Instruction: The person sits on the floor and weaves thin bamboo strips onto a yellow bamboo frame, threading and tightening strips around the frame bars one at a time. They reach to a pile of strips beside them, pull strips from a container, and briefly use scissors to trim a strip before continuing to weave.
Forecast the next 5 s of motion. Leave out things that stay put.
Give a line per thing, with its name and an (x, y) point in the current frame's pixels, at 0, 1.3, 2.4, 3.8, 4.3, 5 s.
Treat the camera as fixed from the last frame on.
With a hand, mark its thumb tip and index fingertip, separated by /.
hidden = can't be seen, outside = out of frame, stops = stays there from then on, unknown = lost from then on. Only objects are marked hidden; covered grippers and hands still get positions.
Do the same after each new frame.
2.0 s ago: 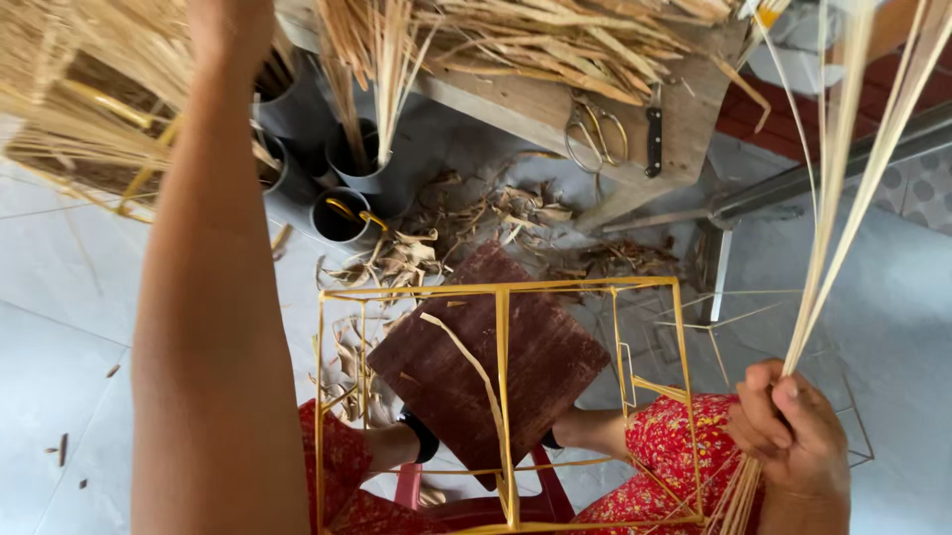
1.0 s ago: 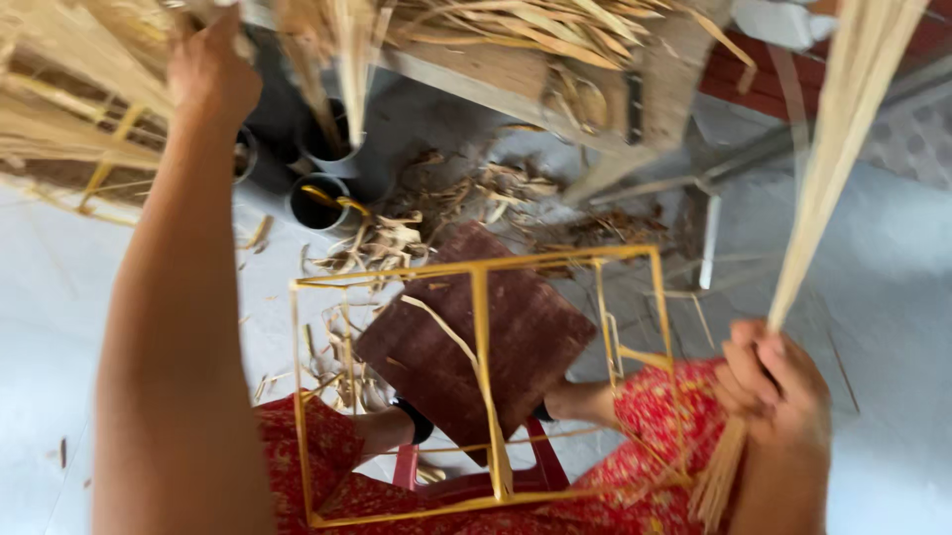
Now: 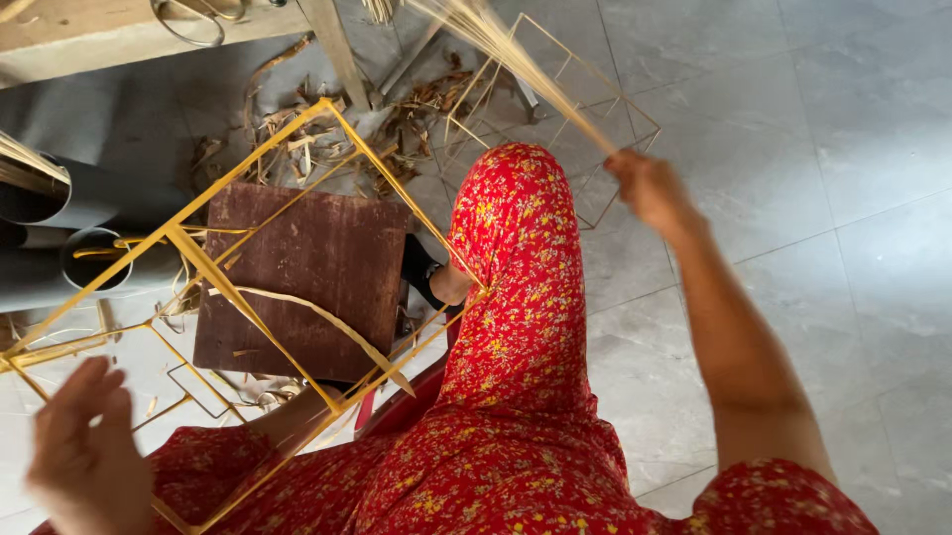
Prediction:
bundle of thin bamboo strips: (528, 74) (563, 122) (543, 143) stops
yellow box-shaped frame: (253, 312) (253, 312) (253, 312) (289, 308) (285, 309) (293, 311)
flat dried fibre strip: (333, 318) (333, 318) (333, 318) (328, 296) (341, 283) (800, 164)
left hand: (120, 409)/(102, 384) (243, 386)/(228, 362) (104, 457)/(82, 444) (134, 435)/(116, 424) (137, 436)/(118, 426) (148, 465)/(115, 450)
right hand: (613, 168)/(608, 169) (609, 221)/(614, 206) (407, 105)/(398, 97) (361, 306)/(362, 302) (371, 271)/(370, 269) (770, 160)/(745, 168)

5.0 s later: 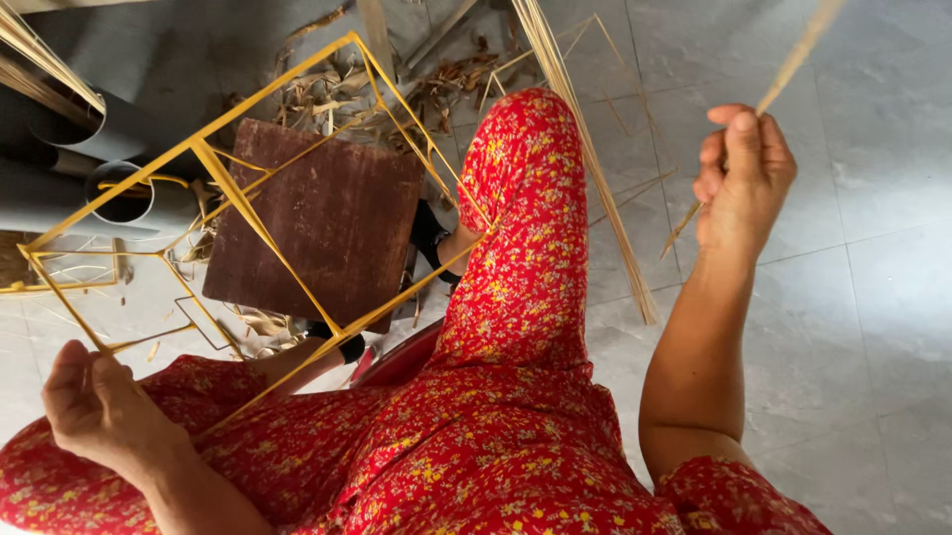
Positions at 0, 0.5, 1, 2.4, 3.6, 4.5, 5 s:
yellow box-shaped frame: (268, 238) (276, 247) (263, 256) (279, 237) (290, 229) (277, 216) (267, 225)
flat dried fibre strip: (766, 104) (604, 163) (419, 208) (415, 250) (361, 363) (264, 402) (222, 470)
left hand: (107, 367)/(75, 347) (219, 377)/(206, 362) (394, 385)/(415, 370) (173, 439)/(184, 408) (154, 457)/(147, 437) (166, 444)/(158, 446) (155, 467)/(150, 452)
right hand: (743, 111)/(720, 121) (600, 207)/(567, 220) (407, 253)/(389, 263) (430, 265)/(431, 277) (386, 362)/(391, 377) (290, 394)/(294, 406) (254, 499)/(257, 487)

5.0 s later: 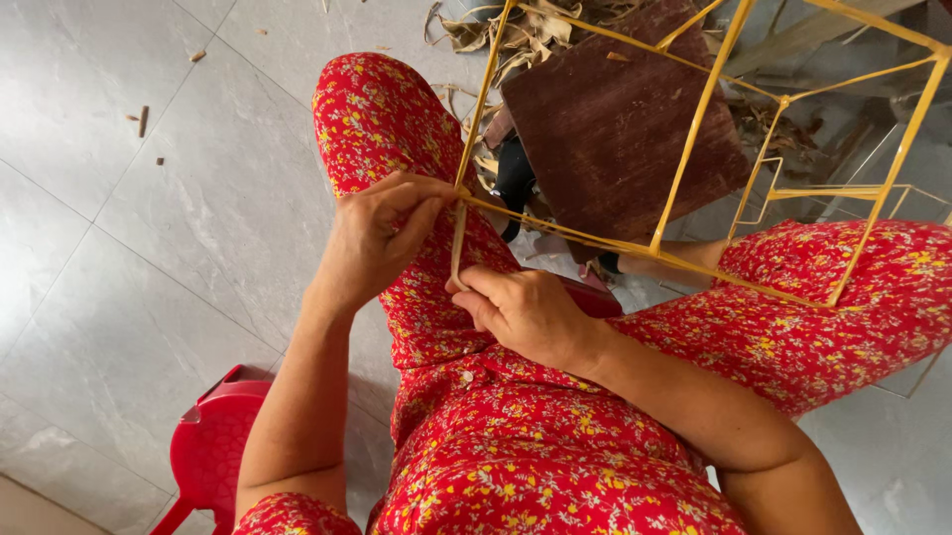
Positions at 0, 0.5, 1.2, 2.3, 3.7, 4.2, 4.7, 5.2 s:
yellow box-shaped frame: (696, 126) (699, 120) (697, 123) (687, 129) (693, 133) (649, 118) (636, 92) (637, 93)
flat dried fibre strip: (457, 253) (565, 269) (531, 174) (506, 103) (529, 19) (489, 4) (478, 10) (510, 25)
left hand: (438, 202)/(448, 188) (448, 200)/(458, 186) (464, 199)/(469, 188) (469, 199)/(463, 197) (466, 169)/(470, 165) (427, 166)/(430, 161) (437, 164)/(441, 155) (448, 178)/(453, 174)
right hand: (455, 298)/(458, 290) (532, 162)/(493, 181) (490, 258)/(495, 205) (910, 220)/(928, 197) (648, 310)/(659, 280) (644, 298)/(655, 265) (603, 240)/(620, 224) (622, 216)/(626, 204)

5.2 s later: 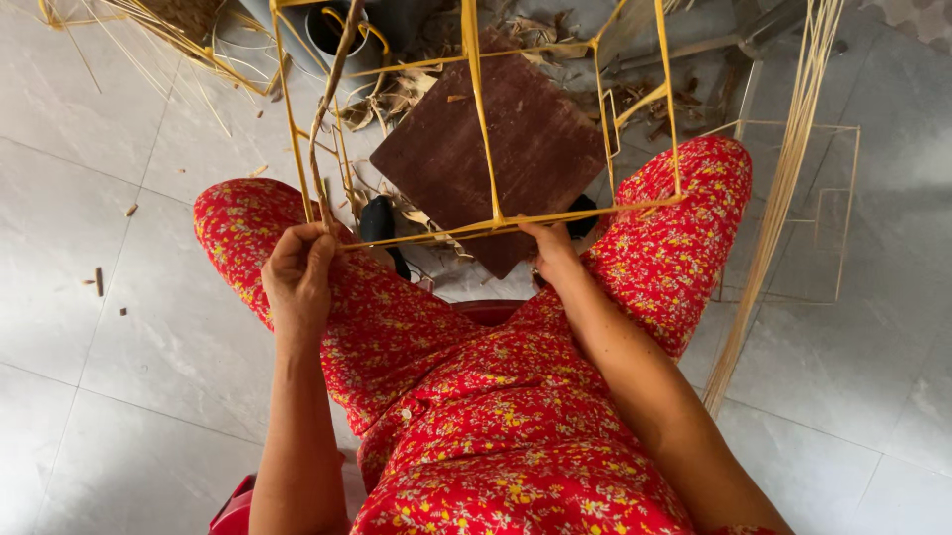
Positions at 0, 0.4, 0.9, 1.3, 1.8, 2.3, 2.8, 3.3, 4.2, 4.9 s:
yellow box-shaped frame: (480, 111) (463, 123) (476, 116) (480, 125) (470, 120) (468, 119) stops
flat dried fibre strip: (326, 101) (350, 124) (360, 129) (333, 109) (296, 106) (292, 109) (308, 114) (299, 116) (304, 118) (307, 122)
pair of thin bamboo strips: hidden hidden hidden hidden hidden hidden (810, 240) (819, 248) (792, 249) (799, 252)
left hand: (325, 237)/(329, 232) (338, 273)/(341, 266) (342, 265)/(346, 257) (331, 261)/(336, 260) (312, 251)/(315, 257) (314, 248)/(318, 250) (314, 244)/(313, 242) (315, 256)/(314, 252) (316, 250)/(315, 251) (316, 246)/(317, 248)
right hand: (516, 214)/(518, 203) (521, 218)/(524, 210) (547, 269)/(543, 247) (565, 221)/(575, 216) (693, 222)/(696, 204) (760, 259)/(764, 264) (800, 253)/(797, 248) (809, 252)/(808, 249) (759, 246)/(760, 247) (792, 248)/(784, 247)

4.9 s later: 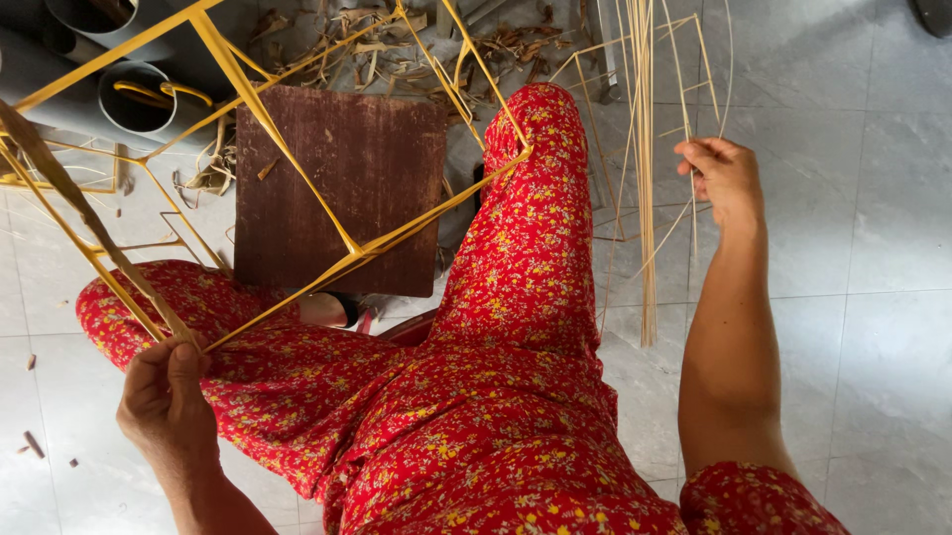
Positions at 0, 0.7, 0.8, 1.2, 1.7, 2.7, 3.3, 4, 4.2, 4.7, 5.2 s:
flat dried fibre strip: (92, 223) (101, 223) (101, 224) (110, 233) stops
pair of thin bamboo strips: (695, 149) (751, 154) (764, 150) (755, 136) (579, 203) (379, 192) (358, 185) (366, 169) (375, 178) (383, 168) (229, 125)
single thin bamboo strip: (622, 186) (622, 186) (622, 186) (622, 186) (603, 167) (575, 138) (631, 167) hidden hidden hidden hidden
left hand: (181, 344)/(187, 343) (188, 347)/(178, 340) (188, 346)/(169, 339) (158, 355)/(128, 349) (507, 307)/(513, 265) (390, 256)/(424, 246) (378, 241)/(407, 226) (362, 179)/(391, 151) (374, 191)/(404, 159) (397, 200)/(421, 174) outside
right hand: (687, 147)/(680, 148) (767, 131)/(761, 133) (780, 121)/(772, 124) (793, 97)/(788, 101) (600, 137)/(582, 143) (542, 160)/(554, 156) (628, 166)/(642, 149) (451, 324)/(445, 325) (457, 304)/(445, 298) (444, 293)/(441, 295) (437, 309)/(442, 308)

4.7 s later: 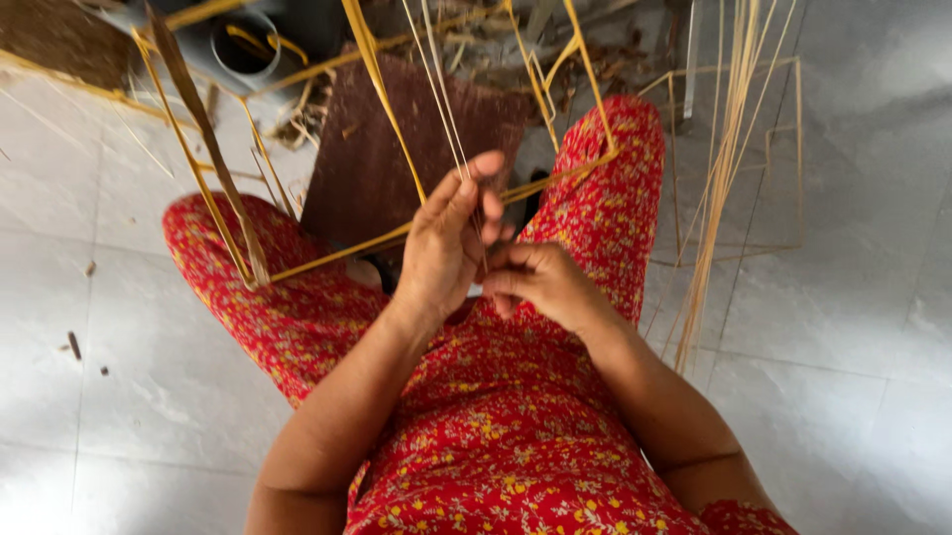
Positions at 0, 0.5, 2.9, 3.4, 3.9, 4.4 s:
pair of thin bamboo strips: (457, 149) (325, 81) (281, 8) (300, 38) (330, 73) (340, 81)
large dark metal scissors: hidden hidden outside (640, 59) (549, 69) (545, 62)
left hand: (465, 181)/(493, 161) outside (285, 20)/(330, 20) (296, 49)/(345, 47) (328, 88)/(372, 82) (340, 98)/(381, 90)
right hand: (486, 283)/(482, 285) (471, 300)/(476, 301) outside (623, 92)/(600, 22) (546, 106)/(525, 20) (535, 108)/(519, 10)

